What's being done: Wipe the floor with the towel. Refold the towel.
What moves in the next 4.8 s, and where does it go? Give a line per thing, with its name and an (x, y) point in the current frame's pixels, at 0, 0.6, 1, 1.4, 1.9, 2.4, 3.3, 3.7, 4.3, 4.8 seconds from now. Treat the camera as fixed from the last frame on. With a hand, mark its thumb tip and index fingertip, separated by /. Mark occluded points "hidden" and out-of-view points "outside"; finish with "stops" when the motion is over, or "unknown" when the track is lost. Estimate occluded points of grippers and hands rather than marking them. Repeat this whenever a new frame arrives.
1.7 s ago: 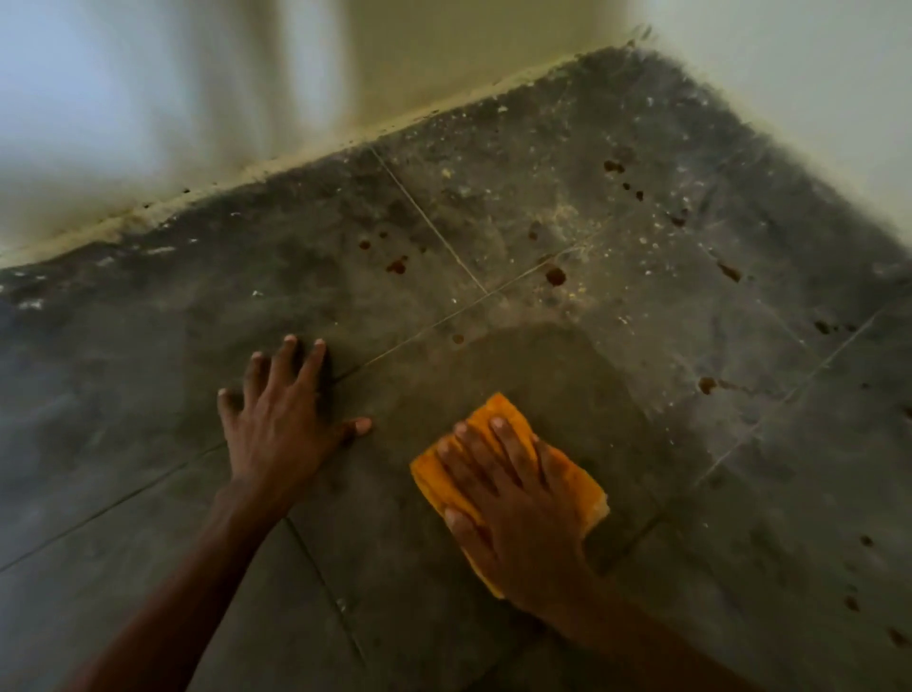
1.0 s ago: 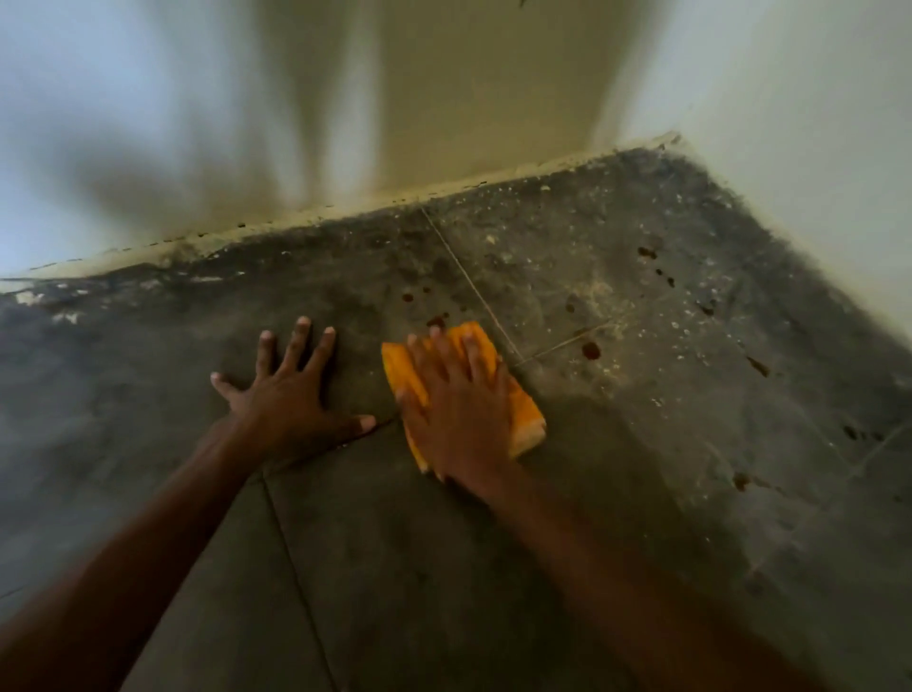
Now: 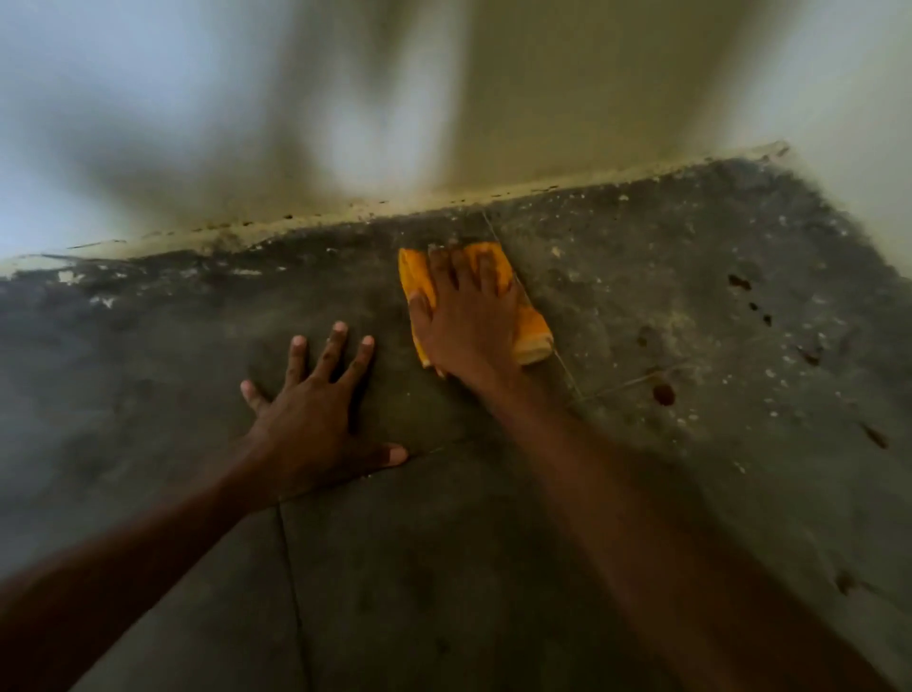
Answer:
orange towel: (472, 307) (496, 278) (526, 426) (570, 552) outside outside outside outside outside outside
left hand: (404, 458)/(371, 334) (404, 456)/(372, 332) (402, 455)/(368, 344) (467, 543)/(455, 501) (753, 675)/(699, 689) outside outside outside outside outside
right hand: (414, 292)/(438, 246) (446, 266)/(469, 227) (469, 418)/(486, 355) (502, 573)/(509, 483) outside outside outside outside outside outside

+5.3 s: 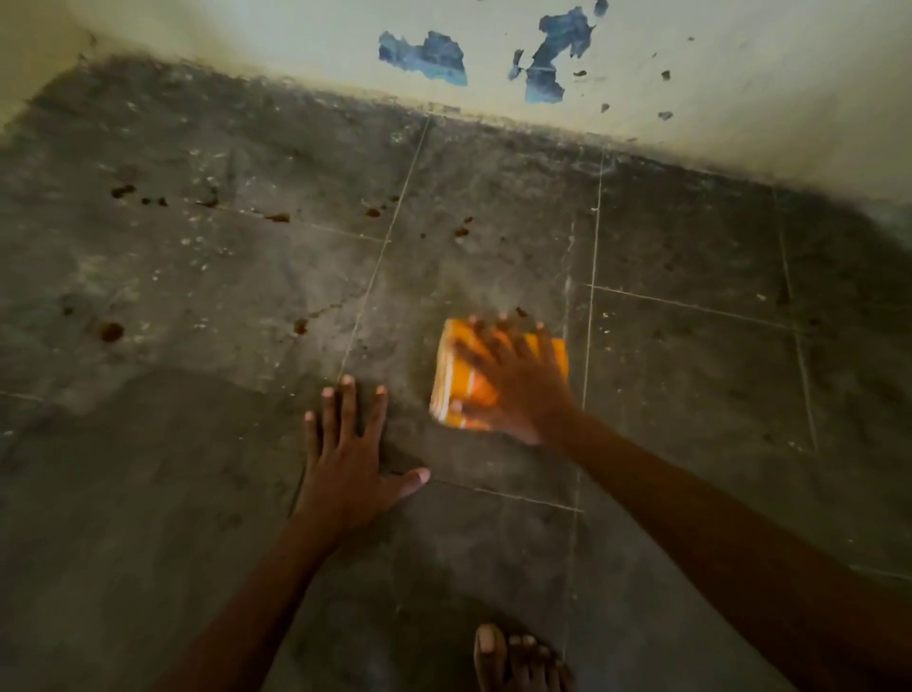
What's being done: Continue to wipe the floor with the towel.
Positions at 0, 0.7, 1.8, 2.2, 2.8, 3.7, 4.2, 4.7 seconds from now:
orange towel: (499, 375) (557, 481) (513, 313) (437, 369) (336, 321) (327, 340) (93, 329) (69, 300)
left hand: (426, 469)/(378, 384) (421, 476)/(379, 387) (346, 456)/(296, 369) (191, 481)/(134, 408) (194, 490)/(124, 412) (199, 489)/(105, 409) (78, 454)/(3, 417) (92, 453)/(13, 418)
right hand: (456, 409)/(457, 343) (512, 523)/(530, 452) (471, 324)/(495, 279) (403, 406)/(412, 343) (292, 350)/(301, 300) (256, 334)/(288, 324) (148, 205)/(151, 229) outside

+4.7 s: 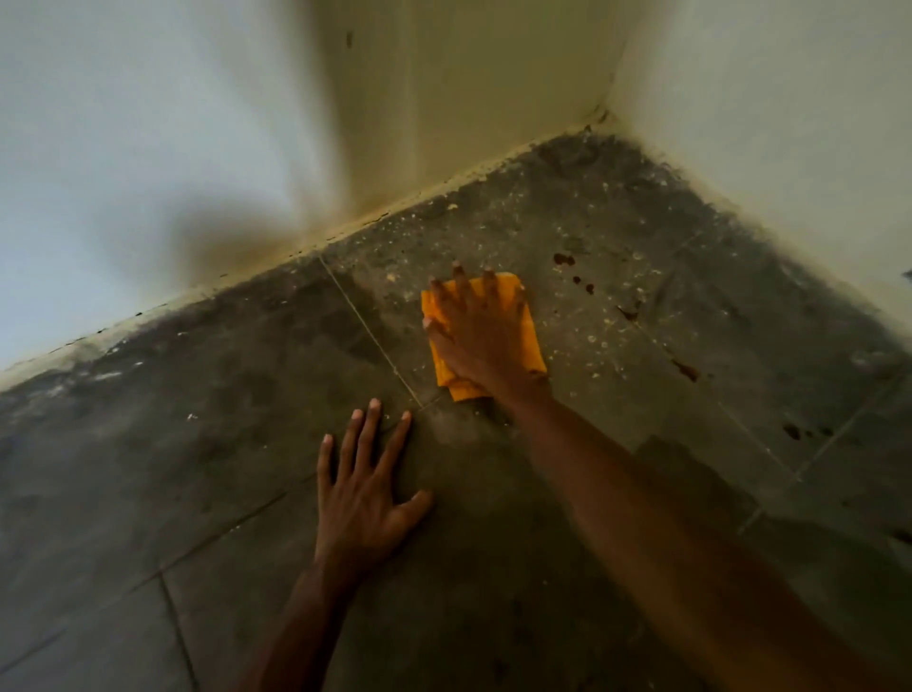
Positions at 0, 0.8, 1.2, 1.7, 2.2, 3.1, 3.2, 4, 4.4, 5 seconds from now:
orange towel: (483, 335) (453, 324) (490, 341) (583, 377) (635, 460) (540, 281) (562, 319) (469, 241) (446, 254) (663, 430)
left hand: (431, 490)/(404, 415) (433, 489)/(380, 411) (432, 488)/(377, 412) (429, 483)/(380, 409) (519, 402)/(482, 325) (522, 426)/(486, 313) (525, 424)/(485, 311) (530, 412)/(455, 312) (470, 410)/(375, 337) (594, 416)/(560, 319)
right hand: (433, 328)/(441, 290) (407, 330)/(406, 288) (444, 350)/(440, 303) (537, 375)/(535, 327) (581, 448)/(586, 388) (503, 269)/(513, 232) (522, 315)/(518, 272) (433, 233)/(432, 201) (407, 246)/(401, 212) (622, 401)/(617, 356)

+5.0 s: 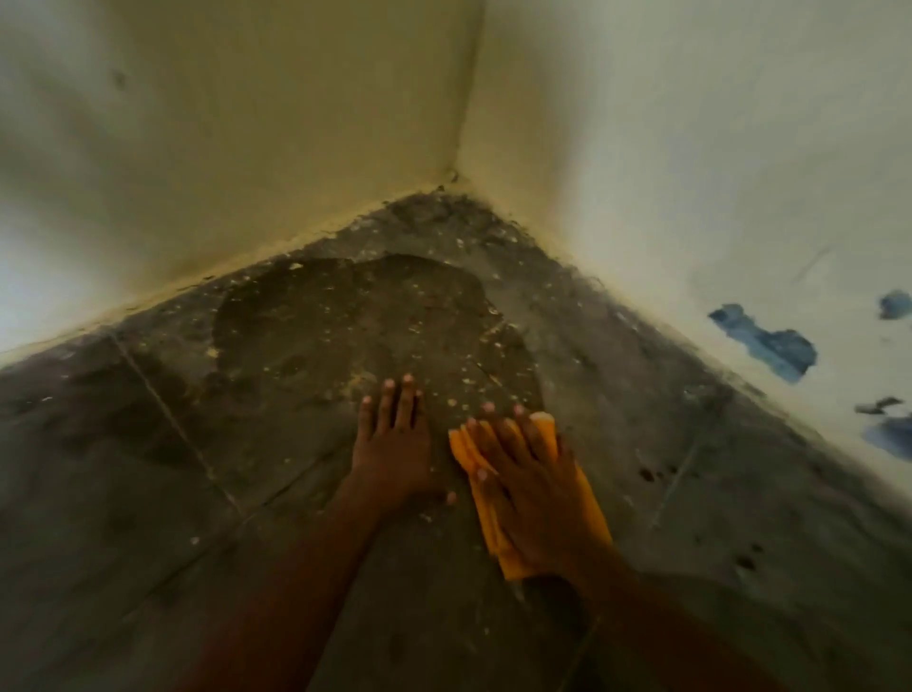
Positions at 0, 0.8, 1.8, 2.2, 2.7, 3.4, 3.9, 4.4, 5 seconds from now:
orange towel: (527, 495) (488, 343) (560, 469) (548, 381) (637, 487) (663, 430) (566, 422) (605, 467) (626, 541)
left hand: (458, 490)/(415, 384) (487, 484)/(424, 373) (472, 485)/(424, 373) (473, 489)/(425, 376) (570, 535)/(533, 418) (568, 538)/(532, 413) (579, 530)/(505, 416) stops
right hand: (484, 470)/(474, 420) (454, 329)/(443, 294) (517, 463)/(494, 418) (504, 365)/(505, 337) (590, 457)/(594, 413) (620, 405)/(642, 371) (524, 403)/(512, 369) (560, 451)/(541, 414) (582, 528)/(573, 475)

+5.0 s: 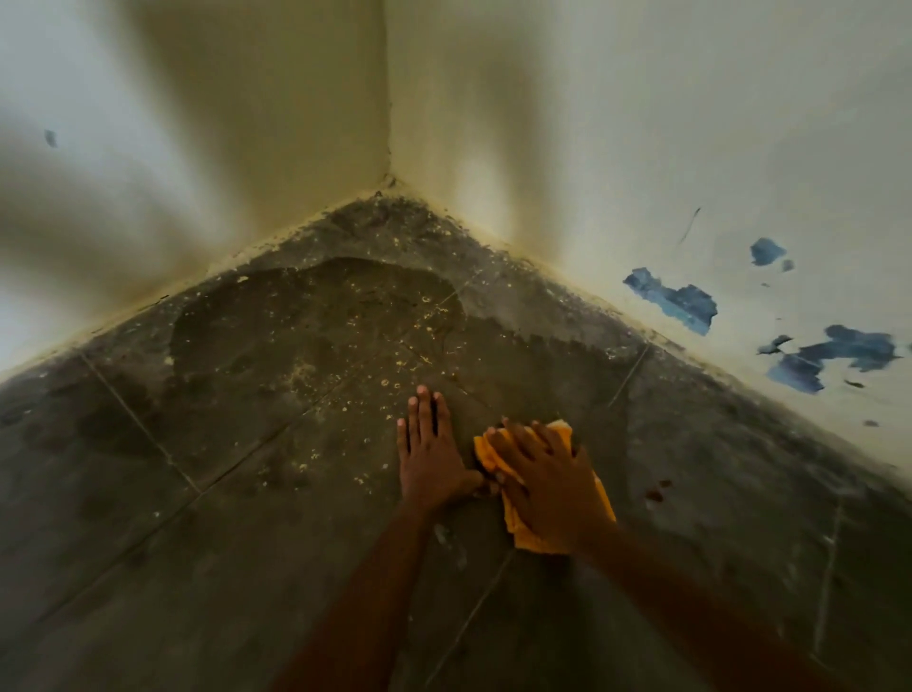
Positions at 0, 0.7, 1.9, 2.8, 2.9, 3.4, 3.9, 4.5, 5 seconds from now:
orange towel: (543, 487) (661, 486) (703, 573) (780, 564) (769, 627) outside outside outside outside
left hand: (495, 475)/(434, 391) (587, 533)/(546, 447) (581, 532)/(549, 454) (584, 552)/(569, 496) (584, 547)/(570, 491) (730, 690)/(688, 560) outside/(761, 580) outside/(668, 564) (591, 676)/(571, 577)
right hand: (503, 479)/(497, 436) (623, 453)/(654, 424) (661, 542)/(669, 491) (745, 531)/(774, 499) (726, 591)/(765, 550) (794, 655)/(829, 606) outside outside/(871, 660) outside/(687, 643)

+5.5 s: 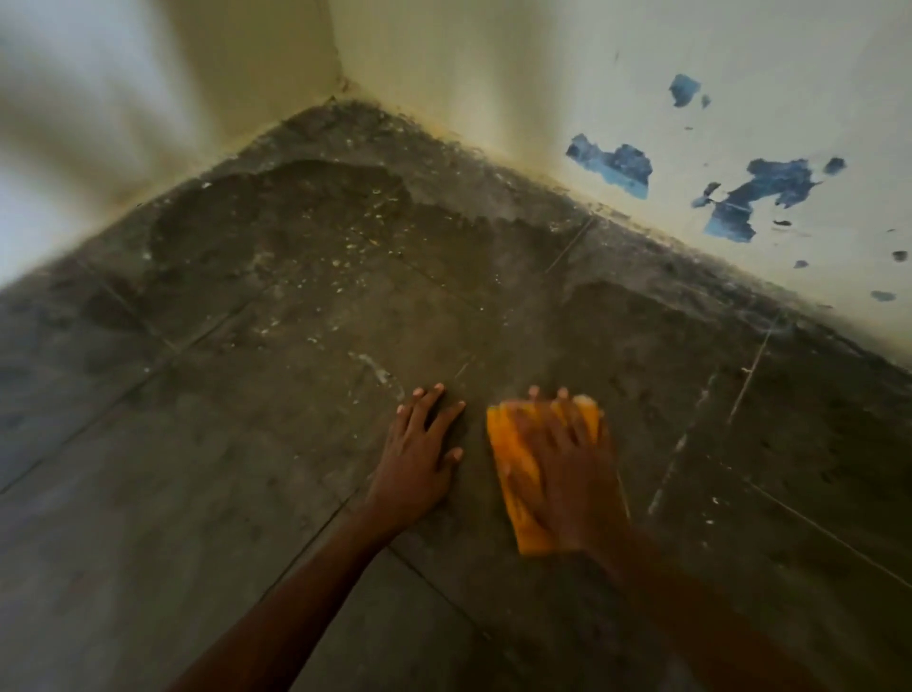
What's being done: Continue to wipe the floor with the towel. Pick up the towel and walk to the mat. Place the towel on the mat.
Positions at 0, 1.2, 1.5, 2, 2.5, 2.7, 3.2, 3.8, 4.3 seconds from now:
orange towel: (553, 475) (525, 417) (566, 422) (568, 401) (581, 297) hidden hidden hidden hidden
left hand: (458, 450)/(458, 400) (521, 396)/(512, 382) (587, 443)/(569, 386) (594, 425)/(548, 374) (530, 204)/(520, 286) unknown
right hand: (509, 466)/(516, 404) (561, 390)/(580, 379) (623, 374)/(553, 381) (620, 359)/(542, 364) (634, 287)/(558, 305) unknown

